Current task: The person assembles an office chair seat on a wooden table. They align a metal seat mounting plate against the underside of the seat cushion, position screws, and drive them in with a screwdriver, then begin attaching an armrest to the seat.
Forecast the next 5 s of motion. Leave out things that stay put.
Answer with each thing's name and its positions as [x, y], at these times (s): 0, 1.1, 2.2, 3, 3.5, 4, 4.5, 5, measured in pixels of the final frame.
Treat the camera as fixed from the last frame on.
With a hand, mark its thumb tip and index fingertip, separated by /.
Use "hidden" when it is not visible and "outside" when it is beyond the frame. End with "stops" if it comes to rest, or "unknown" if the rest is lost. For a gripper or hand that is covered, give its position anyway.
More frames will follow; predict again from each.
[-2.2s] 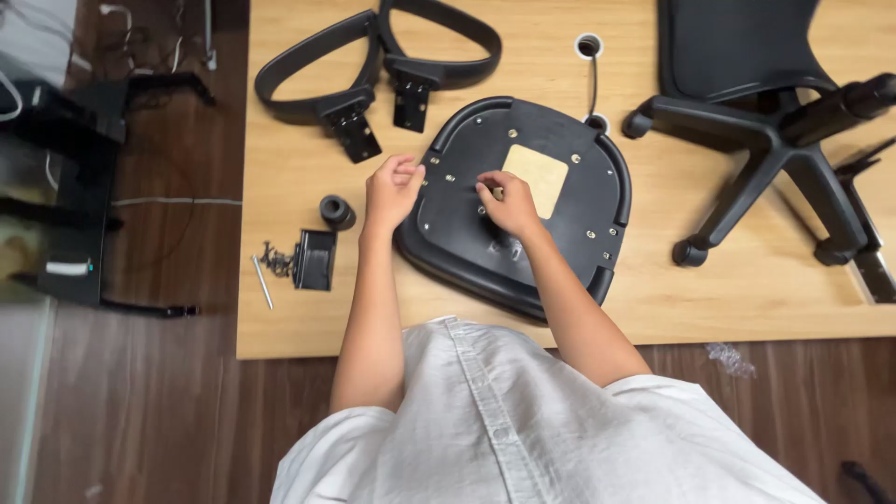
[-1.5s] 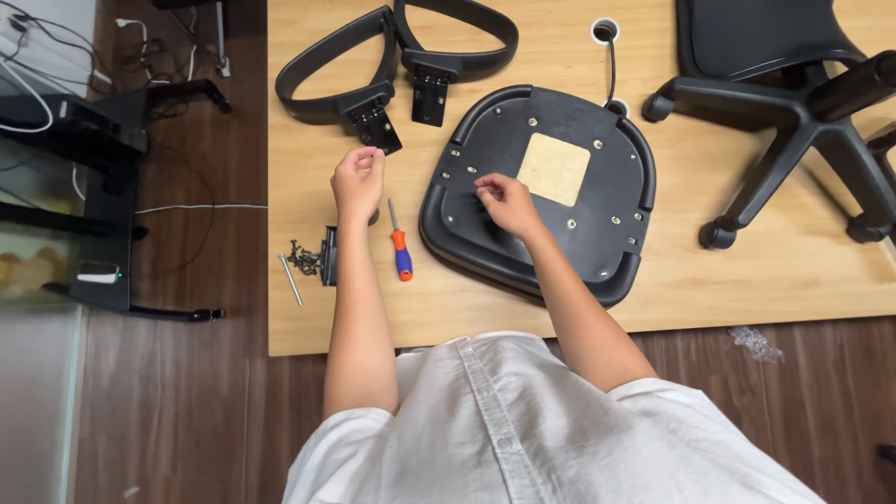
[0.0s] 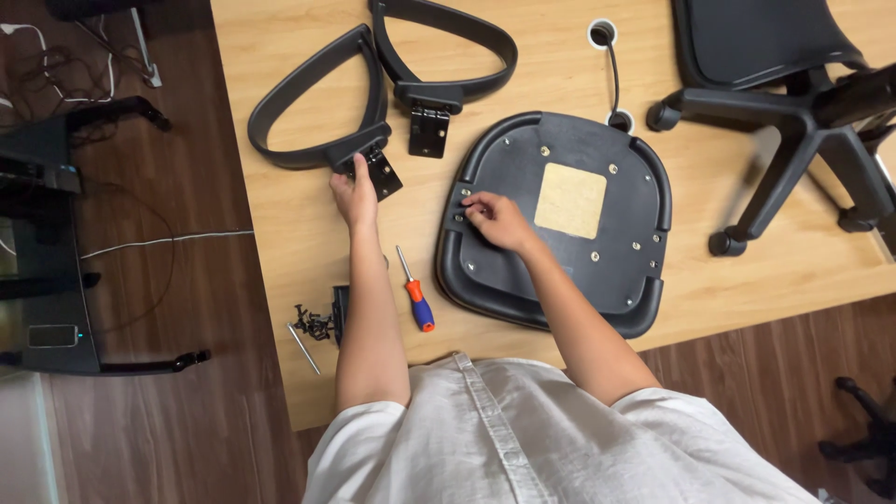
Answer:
black chair seat cushion: [556, 224] [556, 224] [556, 224] [556, 224] [556, 224] [543, 251] [524, 252] [532, 250]
black loop armrest with metal bracket: [325, 112] [295, 129] [696, 257] [755, 278] [756, 276] [753, 262] [761, 262] [755, 254]
left hand: [358, 156]/[339, 165] [324, 149]/[287, 158] [627, 245]/[608, 236] [649, 286]/[626, 299] [655, 232]/[651, 227] [663, 235]/[680, 208] [647, 227]/[649, 221] [668, 204]/[670, 200]
right hand: [470, 213]/[466, 203] [440, 194]/[435, 177] [691, 263]/[710, 234] [772, 281]/[770, 251] [776, 281]/[769, 252] [761, 273]/[758, 247] [765, 276]/[761, 250] [771, 270]/[766, 243]

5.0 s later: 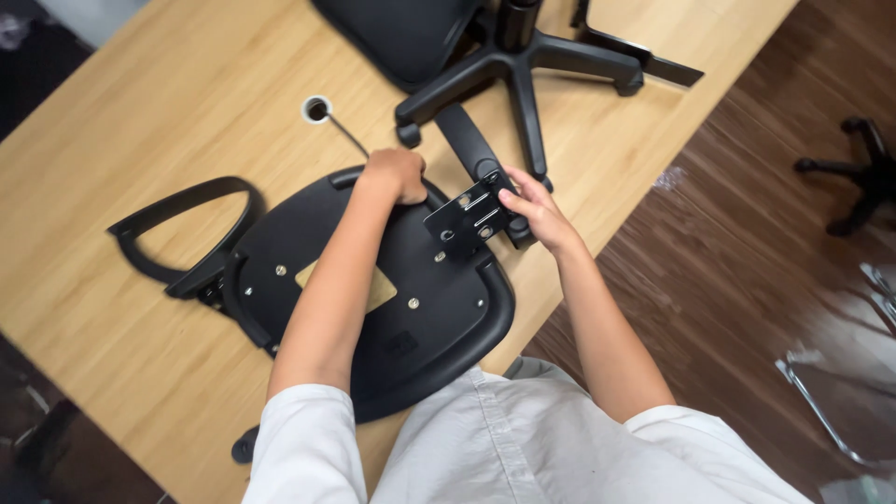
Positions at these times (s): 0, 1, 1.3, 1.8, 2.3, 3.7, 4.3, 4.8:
black chair seat cushion: [370, 291] [312, 293] [317, 305] [327, 306] [367, 298] [380, 300] stops
black loop armrest with metal bracket: [479, 189] [224, 236] [197, 269] [203, 249] [241, 223] [243, 238] stops
left hand: [405, 191]/[415, 180] [160, 329]/[150, 288] [215, 346]/[163, 314] [271, 330]/[168, 305] [294, 305]/[204, 286] [289, 282]/[238, 279] [288, 280]/[239, 270] [281, 282]/[235, 277]
right hand: [499, 192]/[491, 166] [265, 277]/[208, 229] [242, 292]/[172, 254] [252, 269]/[188, 234] [273, 231]/[223, 204] [328, 267]/[323, 201] stops

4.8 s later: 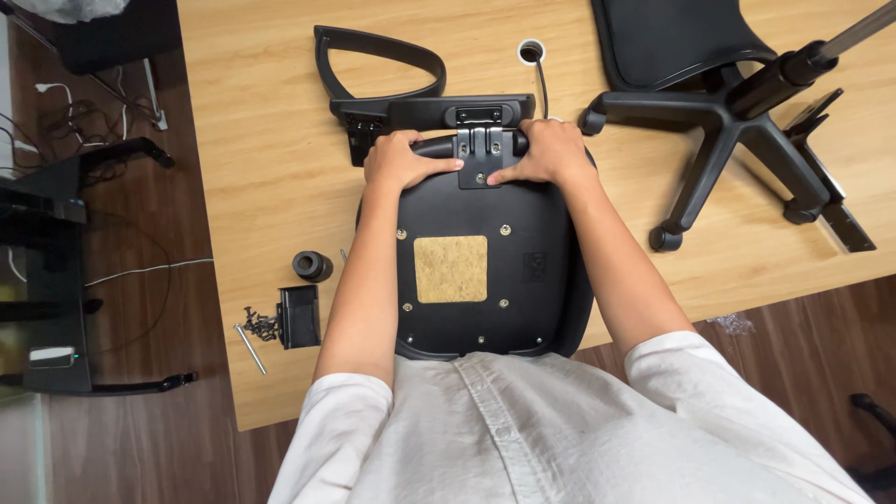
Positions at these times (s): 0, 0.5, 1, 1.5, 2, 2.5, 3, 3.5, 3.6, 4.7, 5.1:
black chair seat cushion: [479, 249] [478, 247] [480, 254] [478, 259] [460, 272] [460, 295] [466, 293] stops
black loop armrest with metal bracket: [451, 118] [452, 120] [465, 126] [469, 126] [448, 142] [483, 160] [498, 163] [499, 162] [496, 159] stops
left hand: [459, 170]/[417, 140] [460, 177]/[419, 135] [406, 182]/[388, 166] [346, 256]/[335, 250] [297, 280]/[285, 276] [275, 281]/[280, 268] [301, 286]/[305, 273] [309, 280]/[307, 274] [309, 280]/[309, 275] [292, 261]/[280, 251] [306, 280]/[305, 272]
right hand: [491, 188]/[530, 144] [490, 186]/[530, 142] [494, 186]/[532, 139] [494, 189]/[533, 137] [473, 206]/[519, 157] [491, 233]/[548, 191] [500, 238]/[560, 198] [504, 236]/[563, 198] [505, 235]/[563, 194] [503, 233]/[555, 186] [504, 230]/[557, 182]

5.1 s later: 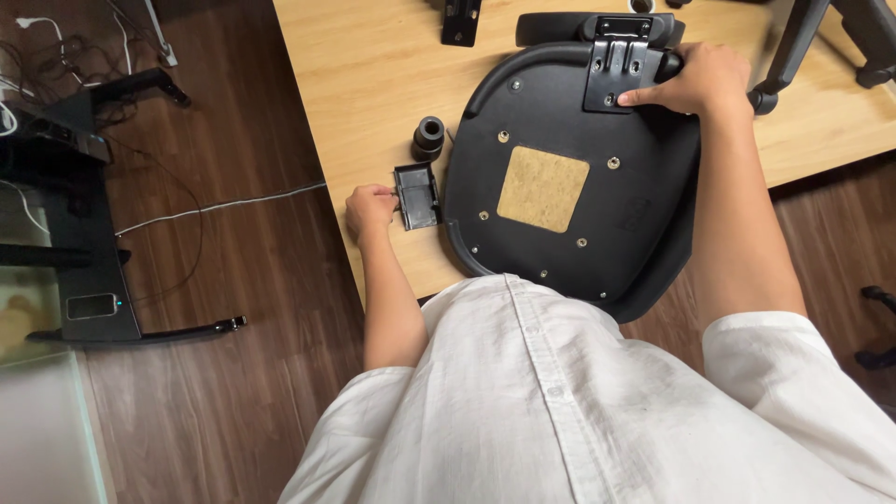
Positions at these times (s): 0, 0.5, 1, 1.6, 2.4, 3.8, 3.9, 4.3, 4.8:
small dark screw: hidden hidden [384, 199] [397, 130] [545, 97] [603, 108] stops
left hand: [393, 198]/[389, 191] [369, 214]/[367, 199] [387, 210]/[381, 204] [390, 130]/[390, 119] [541, 103]/[542, 99] [591, 110]/[605, 98] [589, 109]/[603, 99] [599, 118]/[606, 104] [585, 115]/[601, 91]
right hand: [623, 110]/[672, 57] [623, 108]/[672, 57] [624, 109]/[674, 57] [616, 113]/[666, 63] [609, 119]/[664, 88] [600, 118]/[656, 76] stops

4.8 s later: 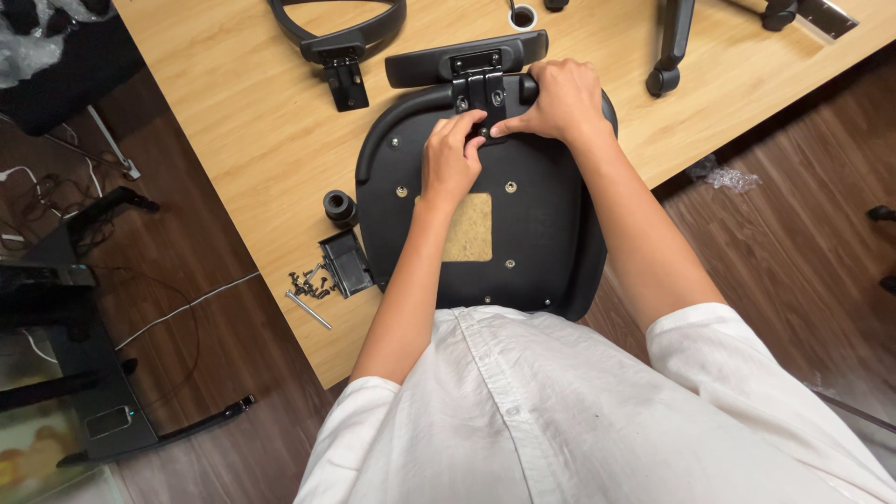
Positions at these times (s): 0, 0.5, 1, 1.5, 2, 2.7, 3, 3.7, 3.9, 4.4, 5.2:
black chair seat cushion: [486, 203] [496, 201] [522, 195] [515, 196] [514, 202] stops
black loop armrest with metal bracket: [469, 64] [492, 64] [540, 59] [526, 57] [521, 63] [513, 67] [513, 68] [510, 69] [509, 70] [507, 71] [503, 74]
orange and blue screwdriver: hidden [345, 220] [345, 220] [356, 225] [340, 184] hidden hidden hidden hidden hidden hidden
small dark screw: [483, 132] [519, 137] stops
left hand: [477, 137]/[482, 114] [473, 138]/[470, 117] [379, 170]/[374, 171] [382, 234]/[355, 231] [379, 148]/[349, 154] [492, 159]/[467, 142] [496, 159]/[473, 142] [495, 158]/[472, 143] [493, 158]/[471, 143] [501, 161]/[484, 145] [493, 160]/[476, 145]
right hand: [496, 134]/[535, 83] [512, 137]/[560, 92] [553, 131]/[607, 92] [542, 132]/[588, 86] [537, 133]/[588, 90] [530, 139]/[577, 88] [529, 141]/[574, 86] [528, 143]/[577, 96] [528, 144]/[573, 92] [526, 149]/[570, 86] [522, 149]/[565, 88]

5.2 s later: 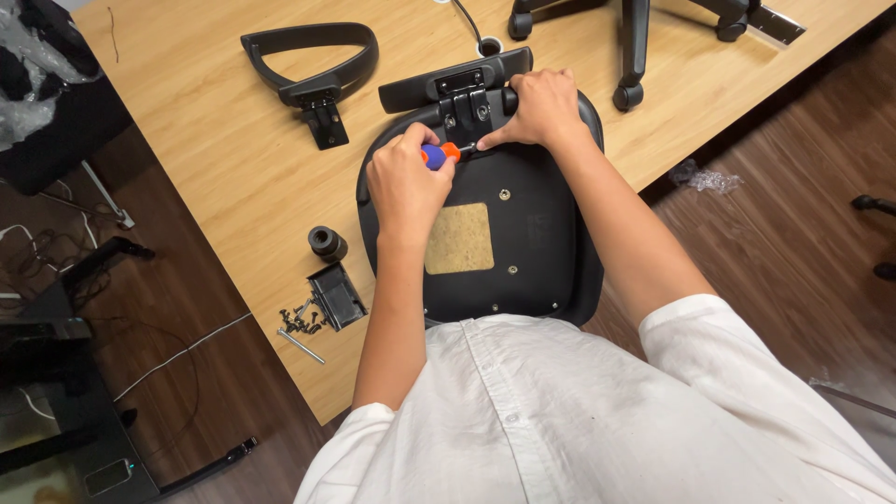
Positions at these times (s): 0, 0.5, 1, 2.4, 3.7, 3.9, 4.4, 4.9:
orange and blue screwdriver: [445, 154] [451, 143] [446, 134] [452, 140] [465, 135] [459, 136] [467, 137] [460, 134]
left hand: [449, 158]/[431, 145] [474, 151]/[439, 127] [466, 137]/[440, 105] [445, 148]/[452, 119] [446, 145]/[472, 106] [478, 148]/[464, 109] [465, 154]/[477, 126] [441, 140]/[466, 105]

